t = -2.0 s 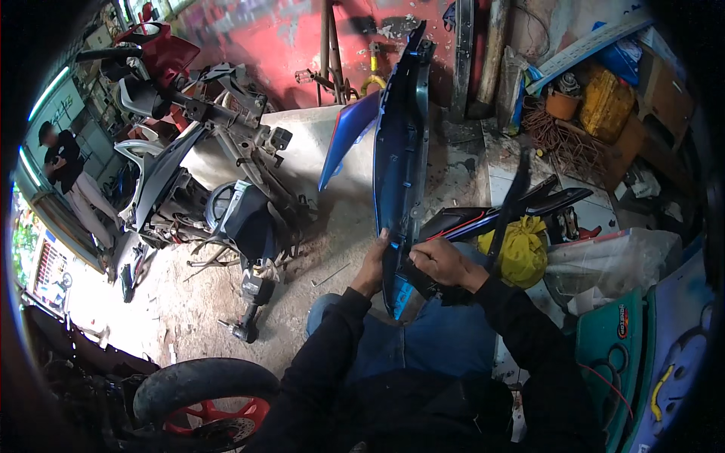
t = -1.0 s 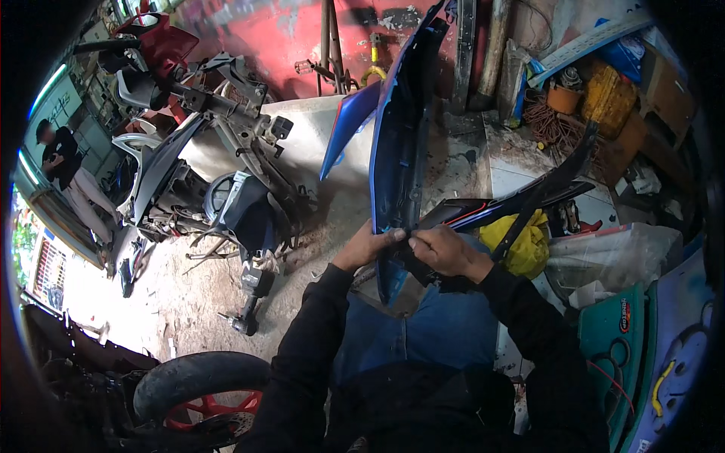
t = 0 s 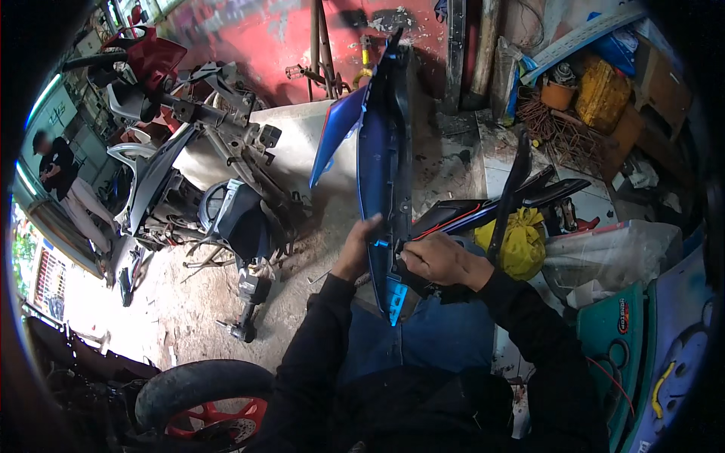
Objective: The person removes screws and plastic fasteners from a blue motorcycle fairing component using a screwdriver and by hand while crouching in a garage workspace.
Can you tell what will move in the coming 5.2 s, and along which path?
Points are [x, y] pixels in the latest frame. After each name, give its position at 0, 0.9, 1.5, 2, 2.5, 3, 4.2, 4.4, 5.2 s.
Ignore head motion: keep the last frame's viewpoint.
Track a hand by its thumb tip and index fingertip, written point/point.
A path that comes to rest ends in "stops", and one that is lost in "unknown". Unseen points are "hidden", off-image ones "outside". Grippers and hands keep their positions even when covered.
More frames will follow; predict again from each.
long blue fairing panel: [378, 181] [373, 193] [379, 219] [374, 220] [371, 218] [375, 224] [391, 252] [396, 244] [399, 235]
black plastic trim piece: [408, 266] [402, 271] [407, 286] [400, 289] [395, 287] [396, 293] [406, 306] [407, 302] [406, 294]
left hand: [378, 214]/[393, 218] [387, 226]/[394, 221] [365, 190]/[384, 195] [346, 194]/[380, 192] [339, 199]/[376, 196] [350, 191]/[385, 194] [389, 224]/[389, 213] [386, 220]/[387, 211] [404, 142]/[403, 154]
right hand: [405, 259]/[414, 259] [406, 254]/[415, 259] [390, 197]/[399, 205] [394, 218]/[400, 225] [393, 214]/[396, 224] [400, 204]/[401, 206] [389, 217]/[402, 221] [412, 184]/[430, 177] [420, 167]/[429, 157]

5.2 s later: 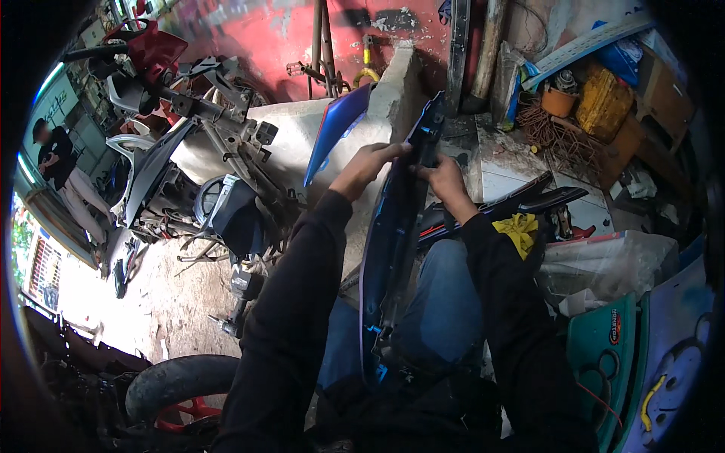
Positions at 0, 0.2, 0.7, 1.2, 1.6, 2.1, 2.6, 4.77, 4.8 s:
long blue fairing panel: [389, 238] [378, 236] [380, 231] [376, 240] [369, 243] [364, 246] [349, 237] [369, 226] [367, 226]
black plastic trim piece: [394, 297] [388, 300] [406, 287] [392, 289] [383, 281] [384, 280] [391, 248] [455, 197] [455, 197]
left hand: [395, 145]/[395, 157] [405, 145]/[406, 153] [384, 137]/[397, 146] [376, 199]/[384, 203] [362, 190]/[381, 200] [334, 180]/[365, 182] [328, 159]/[353, 169] [327, 171]/[360, 175] [327, 171]/[360, 175]
right hand: [412, 170]/[421, 160] [405, 166]/[406, 152] [404, 169]/[401, 160] [402, 225]/[404, 223] [400, 221]/[400, 225] [404, 207]/[403, 214] [396, 173]/[405, 171] [380, 201]/[378, 198] [380, 201]/[376, 199]

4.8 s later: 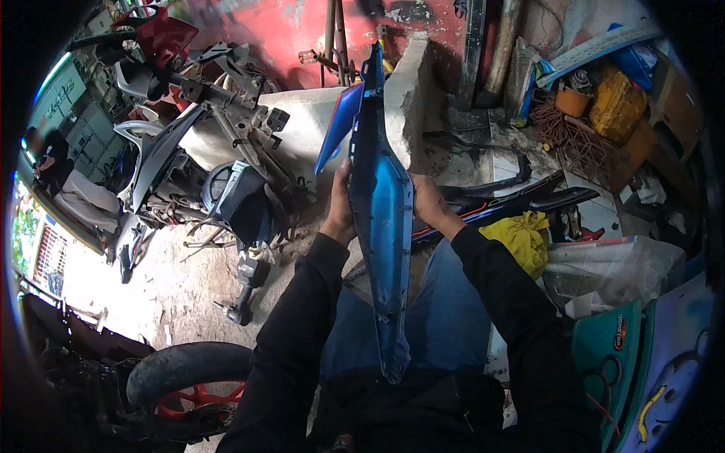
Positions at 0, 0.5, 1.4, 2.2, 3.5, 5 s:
long blue fairing panel: [383, 215] [389, 222] [403, 188] [395, 167] [370, 154] [369, 153]
green-handled screwdriver: hidden hidden [431, 204] hidden [418, 190] [416, 190]
left hand: [345, 158]/[378, 163] [388, 245]/[393, 232] [393, 175]/[412, 171] [390, 158]/[407, 148] [377, 158]/[363, 128] [370, 154]/[368, 125]
right hand: [396, 191]/[393, 188] [417, 193]/[417, 187] [432, 209]/[429, 198] [426, 215]/[425, 206] [424, 214]/[423, 200] [416, 219]/[417, 206]

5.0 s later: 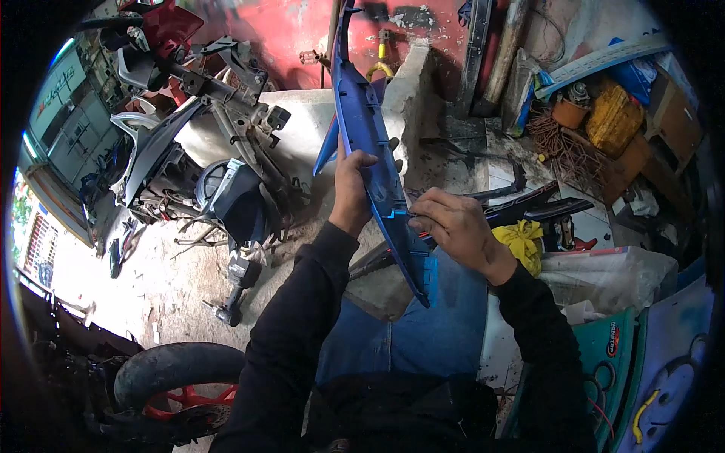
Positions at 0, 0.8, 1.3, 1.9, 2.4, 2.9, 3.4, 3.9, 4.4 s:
long blue fairing panel: [369, 156] [361, 155] [359, 158] [359, 158] [350, 153] [366, 147] [404, 134] [430, 125] [446, 117]
green-handled screwdriver: [417, 195] hidden hidden hidden hidden [432, 261] hidden hidden hidden
left hand: [371, 157]/[369, 128] [365, 167]/[361, 130] [364, 170]/[361, 134] [361, 170]/[361, 135] [355, 165]/[347, 130] [374, 160]/[358, 120] [410, 143]/[402, 109] [434, 143]/[432, 122] [457, 130]/[438, 103]
right hand: [416, 224]/[417, 211] [408, 223]/[415, 229] [405, 228]/[417, 232] [403, 234]/[411, 225] [395, 233]/[408, 221] [411, 206]/[410, 230] [431, 203]/[428, 219] [454, 196]/[447, 207] [459, 192]/[458, 192]

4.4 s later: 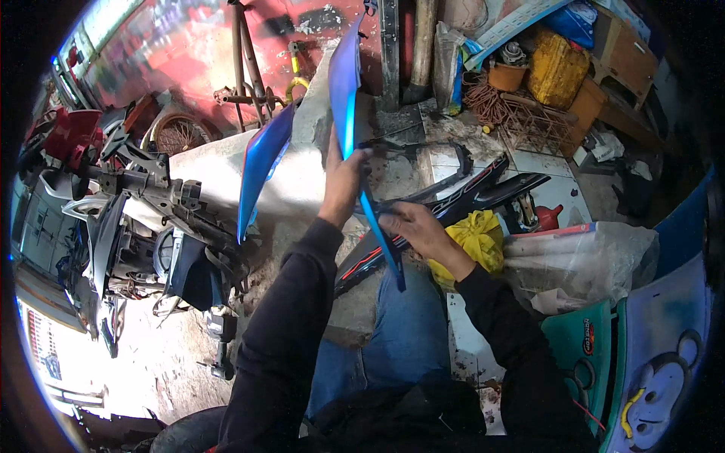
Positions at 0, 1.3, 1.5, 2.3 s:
long blue fairing panel: [350, 142] [400, 141] [396, 157] [386, 160]
blue panel with red edge: [264, 159] [365, 137] [370, 163] [366, 171]
left hand: [366, 152]/[342, 124] [387, 162]/[349, 148] [389, 179]/[356, 170] [373, 199]/[357, 187]
right hand: [381, 224]/[385, 218] [404, 186]/[402, 167] [396, 192]/[393, 179] [405, 189]/[404, 182]

